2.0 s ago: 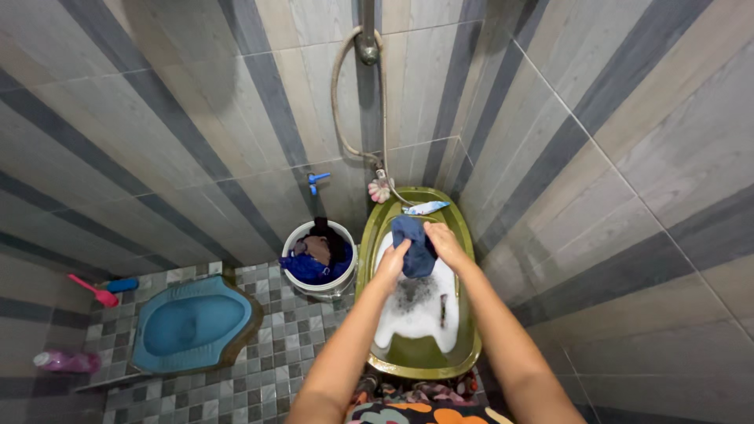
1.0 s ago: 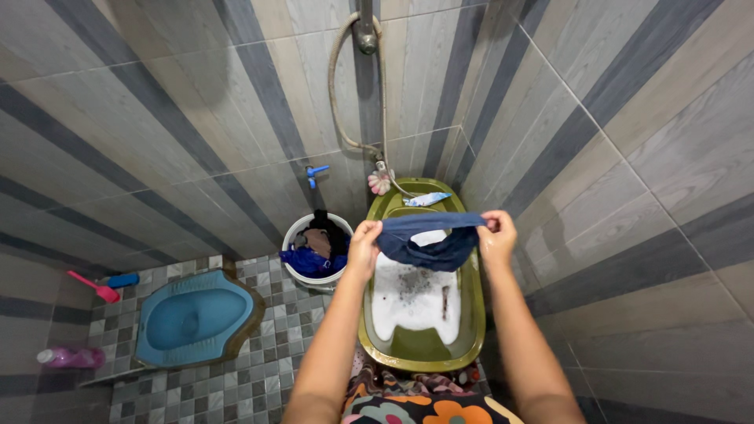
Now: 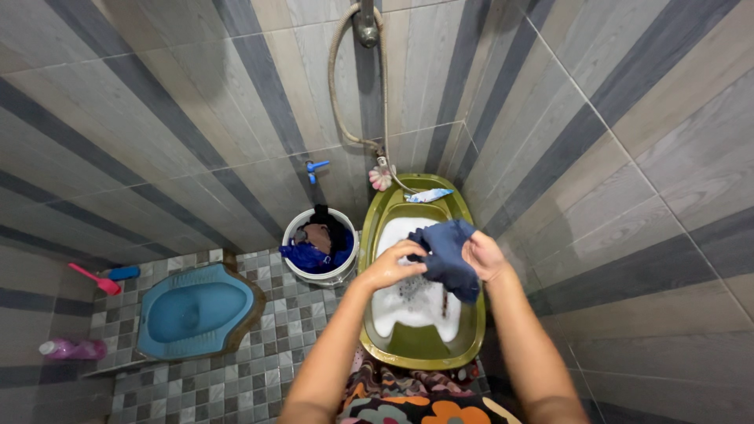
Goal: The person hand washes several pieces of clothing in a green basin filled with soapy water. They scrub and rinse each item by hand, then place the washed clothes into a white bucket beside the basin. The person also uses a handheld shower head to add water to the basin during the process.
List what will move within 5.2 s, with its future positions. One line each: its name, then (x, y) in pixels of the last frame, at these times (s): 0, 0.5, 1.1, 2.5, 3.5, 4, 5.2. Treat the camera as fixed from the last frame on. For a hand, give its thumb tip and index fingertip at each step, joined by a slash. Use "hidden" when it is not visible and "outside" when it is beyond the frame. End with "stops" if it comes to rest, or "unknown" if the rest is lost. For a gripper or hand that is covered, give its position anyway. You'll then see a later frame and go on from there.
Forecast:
navy blue underwear: (448, 256) (410, 305) (422, 232) (420, 240) (426, 244) (433, 252) (335, 229)
left hand: (424, 270)/(424, 259) (397, 287)/(389, 282) (365, 277)/(362, 276) (403, 224)/(419, 237) (434, 257)/(428, 258) (433, 260)/(411, 250) (320, 284)/(325, 289)
right hand: (464, 226)/(440, 233) (417, 288)/(424, 284) (428, 236)/(432, 228) (435, 214)/(432, 214) (424, 208)/(423, 221) (429, 235)/(429, 235) (372, 282)/(380, 281)

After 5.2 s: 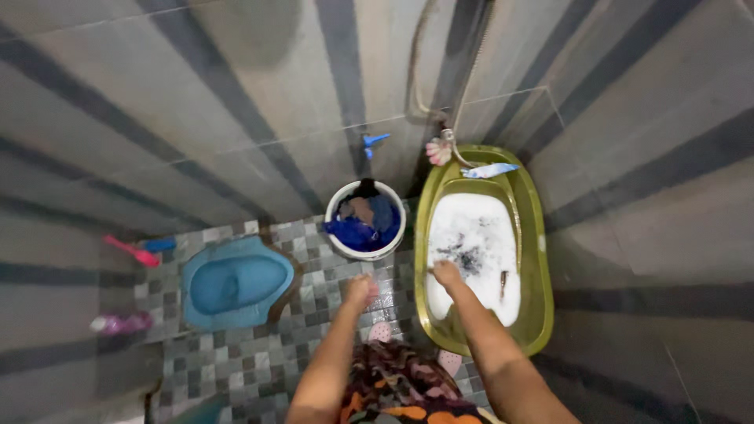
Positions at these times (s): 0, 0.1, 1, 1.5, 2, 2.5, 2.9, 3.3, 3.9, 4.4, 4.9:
pair of black socks: hidden hidden (450, 245) (459, 230) (467, 248) (494, 231) (514, 220) (510, 226) (515, 233) (516, 242) (515, 251)
left hand: (372, 272)/(378, 277) (386, 277)/(388, 286) (402, 286)/(400, 289) (396, 285)/(395, 287) (433, 261)/(426, 265) (482, 202)/(493, 211) (504, 199)/(487, 185) (496, 208)/(498, 207) (497, 213)/(497, 214) (524, 245)/(511, 239) (525, 244)/(519, 237)
right hand: (425, 269)/(433, 268) (444, 286)/(452, 290) (444, 240)/(450, 242) (440, 241)/(449, 234) (455, 239)/(457, 242) (508, 219)/(512, 216) (530, 199)/(518, 197) (522, 193)/(513, 209) (564, 200)/(529, 201) (544, 236)/(540, 227) (544, 248)/(537, 240)

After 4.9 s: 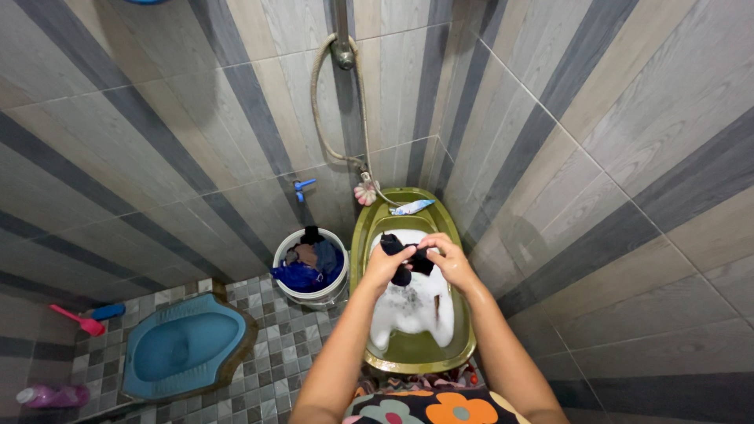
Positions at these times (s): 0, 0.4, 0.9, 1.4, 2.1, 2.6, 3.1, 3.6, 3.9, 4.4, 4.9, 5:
pair of black socks: (406, 258) (408, 263) (412, 268) (411, 268) (414, 255) (410, 248) (417, 248) (388, 261) (410, 278) (425, 280) (423, 269) (424, 266)
left hand: (411, 250)/(409, 246) (412, 255)/(413, 253) (417, 263)/(415, 260) (411, 257)/(414, 255) (408, 248)/(413, 249) (396, 241)/(393, 239) (379, 243)/(375, 243) (369, 232)/(393, 231) (380, 235)/(401, 243) (418, 280)/(418, 267) (407, 251)/(419, 261) (407, 252)/(412, 265)
right hand: (428, 253)/(423, 247) (419, 252)/(420, 240) (436, 258)/(437, 252) (433, 261)/(429, 252) (431, 257)/(415, 239) (443, 253)/(435, 243) (492, 236)/(490, 238) (444, 247)/(453, 240) (409, 272)/(411, 266) (440, 247)/(434, 244) (419, 266)/(418, 250) (427, 257)/(424, 248)

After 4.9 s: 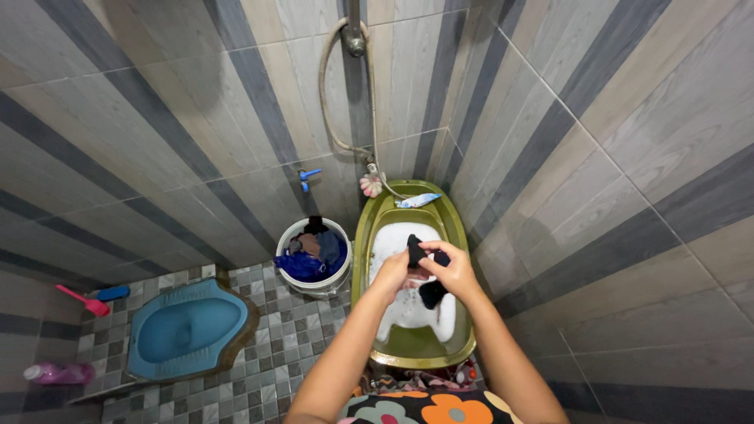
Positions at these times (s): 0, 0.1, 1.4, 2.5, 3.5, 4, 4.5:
pair of black socks: (426, 266) (428, 262) (429, 245) (438, 258) (435, 245) (426, 251) (419, 253)
left hand: (410, 247)/(423, 258) (411, 248)/(415, 261) (419, 251)/(421, 244) (417, 239)/(421, 240) (378, 240)/(376, 234) (385, 257)/(383, 251) (383, 244)/(384, 241)
right hand: (422, 263)/(422, 247) (431, 254)/(429, 245) (440, 247)/(447, 235) (432, 255)/(433, 265) (490, 220)/(479, 230) (468, 235)/(462, 240) (462, 238)/(456, 256)

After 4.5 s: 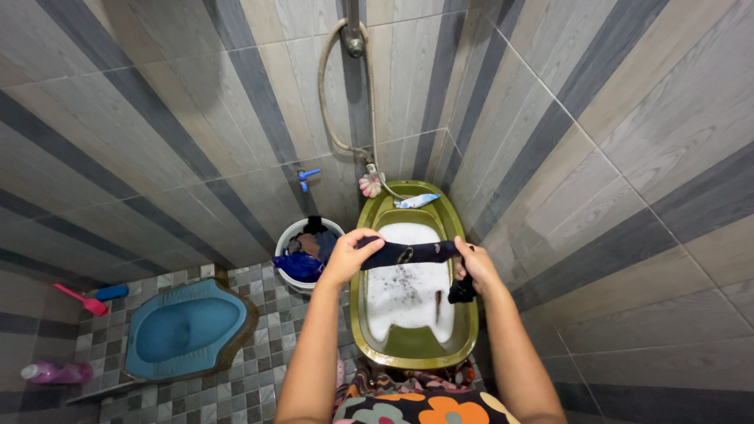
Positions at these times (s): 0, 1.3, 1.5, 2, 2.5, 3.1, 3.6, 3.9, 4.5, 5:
pair of black socks: (416, 253) (429, 270) (419, 274) (393, 302) (417, 257) (390, 269) (390, 256) (412, 259) (404, 248) (397, 263)
left hand: (379, 244)/(380, 240) (404, 281)/(407, 277) (401, 267)/(407, 260) (388, 281)/(388, 279) (347, 292)/(350, 293) (356, 280)/(359, 281) (386, 242)/(398, 248) (407, 240)/(415, 249) (386, 225)/(410, 230) (390, 250)/(395, 252)
right hand: (459, 238)/(453, 256) (465, 229)/(464, 227) (450, 237)/(449, 232) (396, 294)/(398, 290) (409, 274)/(411, 264) (388, 268)/(392, 268) (377, 267)/(383, 267) (414, 228)/(408, 233) (417, 218)/(411, 234) (406, 239)/(404, 245)

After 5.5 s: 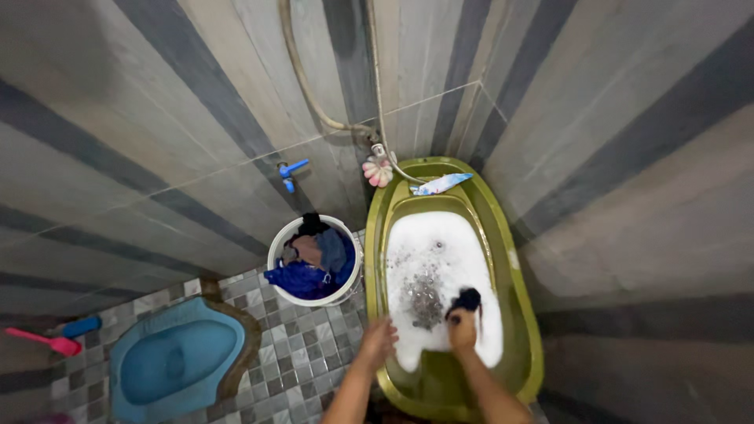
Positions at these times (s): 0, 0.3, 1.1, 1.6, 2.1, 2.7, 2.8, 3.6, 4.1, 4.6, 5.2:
pair of black socks: (467, 303) (470, 298) (421, 317) (466, 268) (456, 268) (454, 260) (454, 254) (448, 282) (442, 296) (419, 281) (426, 271)
left hand: (390, 311)/(393, 314) (388, 321)/(396, 319) (416, 282)/(441, 297) (464, 255)/(476, 274) (474, 277)/(466, 287) (468, 278)/(459, 274) (451, 264)/(454, 264) (421, 255)/(438, 251) (439, 284)/(444, 279) (395, 302)/(391, 288) (380, 321)/(382, 316)
right hand: (439, 313)/(448, 304) (435, 313)/(443, 302) (425, 326)/(417, 321) (474, 244)/(462, 236) (455, 213)/(457, 237) (469, 216)/(453, 237) (489, 224)/(462, 236) (502, 253)/(499, 253) (457, 268)/(441, 256) (431, 281)/(430, 270) (421, 279)/(419, 277)

